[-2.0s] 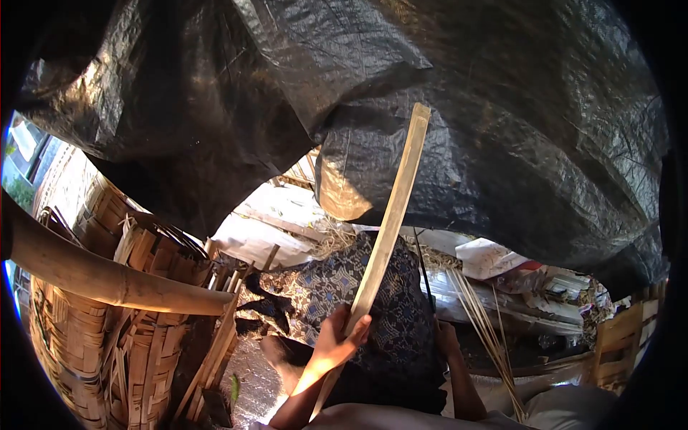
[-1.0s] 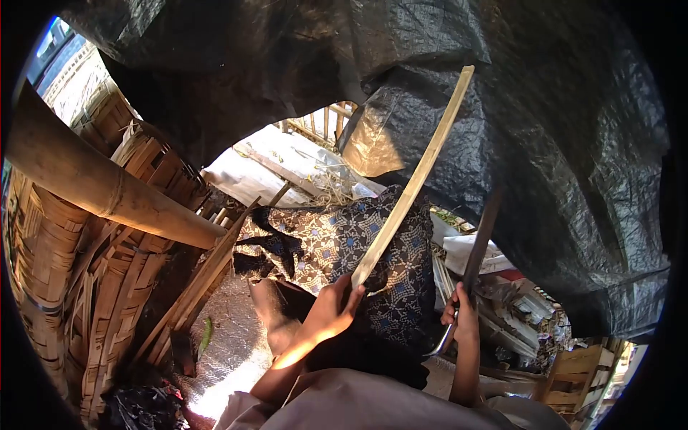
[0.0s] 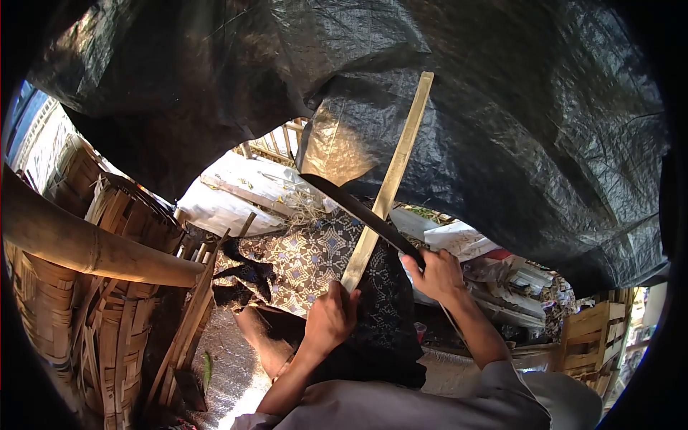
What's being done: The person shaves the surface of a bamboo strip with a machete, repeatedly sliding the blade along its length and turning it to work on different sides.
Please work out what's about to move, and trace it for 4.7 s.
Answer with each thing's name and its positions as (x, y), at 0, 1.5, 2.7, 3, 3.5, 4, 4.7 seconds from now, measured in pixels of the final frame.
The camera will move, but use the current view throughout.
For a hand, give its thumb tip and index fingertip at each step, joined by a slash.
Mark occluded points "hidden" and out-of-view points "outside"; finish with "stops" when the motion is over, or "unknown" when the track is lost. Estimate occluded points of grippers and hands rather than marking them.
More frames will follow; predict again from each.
long flat bamboo strip: (369, 239) (367, 241) (362, 244) (368, 223) (366, 225) (365, 225) (357, 227)
dark-bladed machete: (368, 218) (324, 276) (361, 211) (323, 289) (329, 262) (356, 200) (333, 263)
left hand: (356, 294)/(342, 295) (357, 299)/(346, 300) (355, 301)/(342, 308) (345, 301)/(344, 304) (344, 302)/(339, 304) (344, 300)/(338, 315) (346, 283)/(353, 283)
right hand: (398, 268)/(418, 263) (383, 284)/(406, 270) (393, 259)/(415, 254) (377, 297)/(400, 274) (388, 277)/(408, 260) (396, 239)/(412, 238) (382, 289)/(402, 265)

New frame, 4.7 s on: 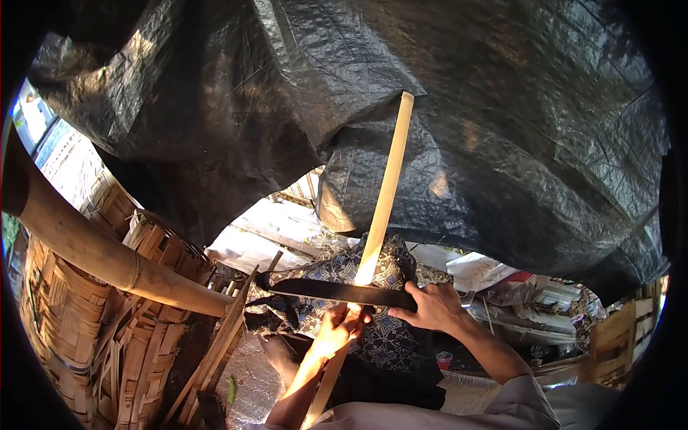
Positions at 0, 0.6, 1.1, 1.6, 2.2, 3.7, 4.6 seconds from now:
long flat bamboo strip: (369, 260) (381, 267) (380, 272) (373, 278) (372, 289) (375, 271) (363, 264)
dark-bladed machete: (347, 292) (362, 233) (358, 269) (362, 259) (387, 221) (437, 211) (410, 269)
left hand: (359, 310)/(367, 310) (369, 320)/(369, 310) (364, 328)/(360, 314) (356, 334)/(354, 318) (350, 334)/(349, 315) (351, 339)/(350, 339) (360, 304)/(346, 304)
right hand: (391, 313)/(411, 292) (404, 267)/(422, 260) (402, 284)/(424, 283) (403, 286)/(423, 295) (417, 255)/(433, 269) (451, 237)/(443, 264) (401, 328)/(413, 344)

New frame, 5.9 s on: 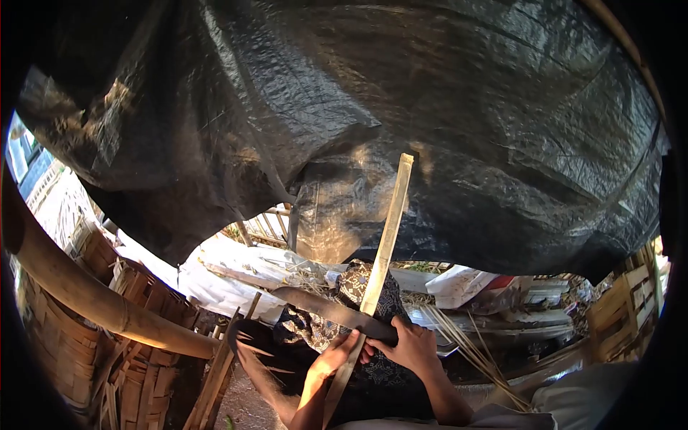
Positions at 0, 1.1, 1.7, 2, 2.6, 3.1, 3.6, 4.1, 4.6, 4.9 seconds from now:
long flat bamboo strip: (371, 297) (383, 310) (375, 306) (374, 302) (374, 290) (366, 292) (369, 288) (369, 289) (366, 288) (364, 292)
dark-bladed machete: (342, 315) (355, 325) (370, 258) (352, 287) (335, 300) (330, 305) (336, 295) (345, 240) (350, 220) (343, 278)
left hand: (355, 330)/(369, 346) (372, 339)/(374, 347) (370, 333)/(370, 350) (366, 334)/(368, 349) (373, 322)/(373, 338) (364, 318)/(367, 334) (367, 313)/(370, 329) (367, 316)/(369, 332) (362, 321)/(366, 337) (361, 327)/(365, 343)
right hand: (373, 343)/(396, 326) (394, 348)/(411, 335) (399, 285)/(411, 287) (394, 306)/(406, 295) (377, 316)/(393, 302) (374, 318)/(392, 304) (379, 301)/(395, 286) (383, 269)/(399, 270) (387, 253)/(401, 259) (386, 279)/(401, 271)

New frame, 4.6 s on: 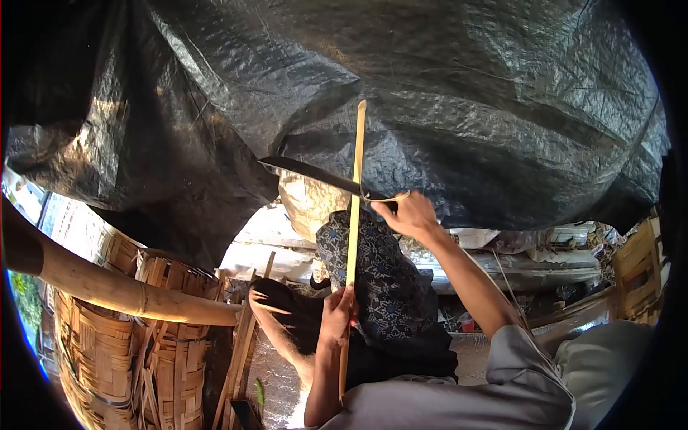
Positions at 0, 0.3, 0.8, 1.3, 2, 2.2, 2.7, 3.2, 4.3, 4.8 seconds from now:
long flat bamboo strip: (351, 252) (350, 255) (348, 257) (342, 254) (330, 253) (329, 252) (329, 253) (355, 258) (338, 244) (358, 256)
dark-bladed machete: (331, 180) (328, 242) (334, 184) (343, 138) (320, 155) (312, 167) (307, 187) (352, 144) (402, 207) (313, 289)
left hand: (348, 286)/(354, 303) (347, 292)/(353, 310) (348, 293)/(352, 308) (342, 299)/(347, 315) (330, 301)/(336, 321) (327, 303)/(334, 322) (327, 307)/(333, 327) (344, 316)/(346, 330) (330, 285)/(346, 296) (348, 292)/(363, 300)
right hand: (373, 212)/(394, 215) (372, 240)/(394, 229) (372, 194)/(398, 202) (369, 166)/(392, 180) (355, 169)/(380, 179) (347, 187)/(372, 195) (345, 194)/(372, 194) (380, 159)/(402, 179) (418, 259)/(410, 284) (354, 304)/(381, 292)

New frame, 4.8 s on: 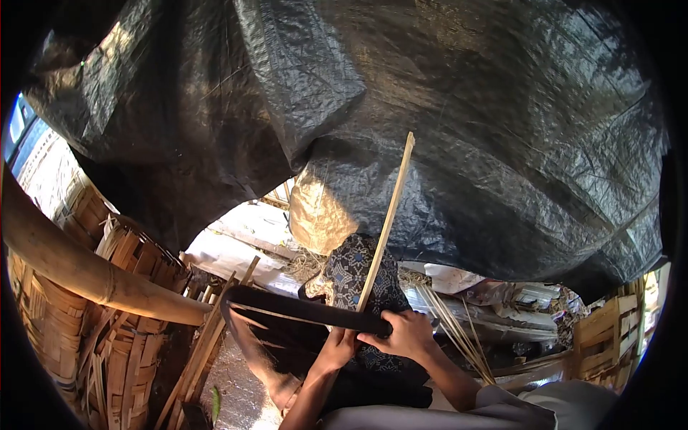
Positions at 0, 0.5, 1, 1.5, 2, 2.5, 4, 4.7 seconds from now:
long flat bamboo strip: (369, 285) (368, 288) (364, 292) (362, 287) (362, 281) (362, 282) (366, 301) (352, 317)
dark-bladed machete: (317, 313) (364, 236) (383, 204) (332, 320) (345, 284) (360, 258) (354, 275) (420, 248)
left hand: (353, 321)/(365, 330) (361, 323)/(356, 333) (360, 328)/(355, 340) (354, 326)/(349, 343) (351, 327)/(351, 348) (354, 328)/(351, 346) (365, 334)/(358, 338) (357, 348)/(346, 357)
right hand: (363, 335)/(387, 325) (392, 272)/(415, 273) (404, 242)/(422, 250) (377, 321)/(397, 300) (391, 303)/(402, 292) (398, 288)/(407, 284) (399, 295)/(411, 279) (417, 288)/(419, 305)

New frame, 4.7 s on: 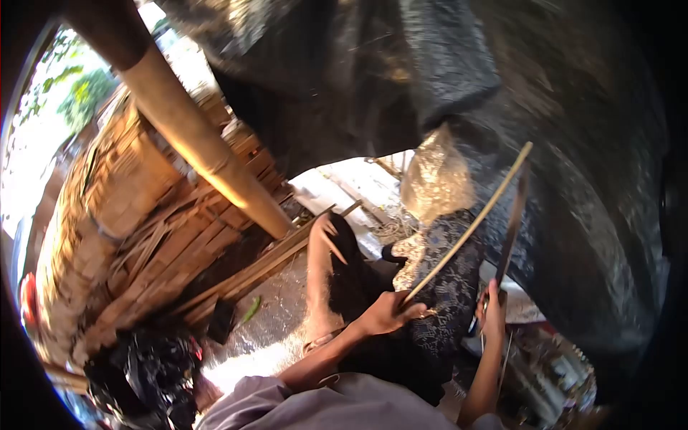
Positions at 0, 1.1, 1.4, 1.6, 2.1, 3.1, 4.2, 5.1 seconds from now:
long flat bamboo strip: (432, 274) (384, 233) (399, 236) (427, 227) (412, 249) (417, 237) (437, 236) (443, 256)
dark-bladed machete: (510, 242) (480, 252) (472, 250) (480, 251) (482, 255) (479, 257) (471, 252) (466, 252)
left hand: (423, 304)/(407, 310) (386, 250)/(388, 252) (392, 246)/(399, 256) (424, 232)/(426, 238) (364, 286)/(362, 274) (388, 276)/(389, 270) (402, 288)/(386, 289) (364, 338)/(365, 325)
right hand: (493, 278)/(486, 297) (462, 307)/(468, 319) (457, 302)/(465, 313) (462, 303)/(466, 317) stops

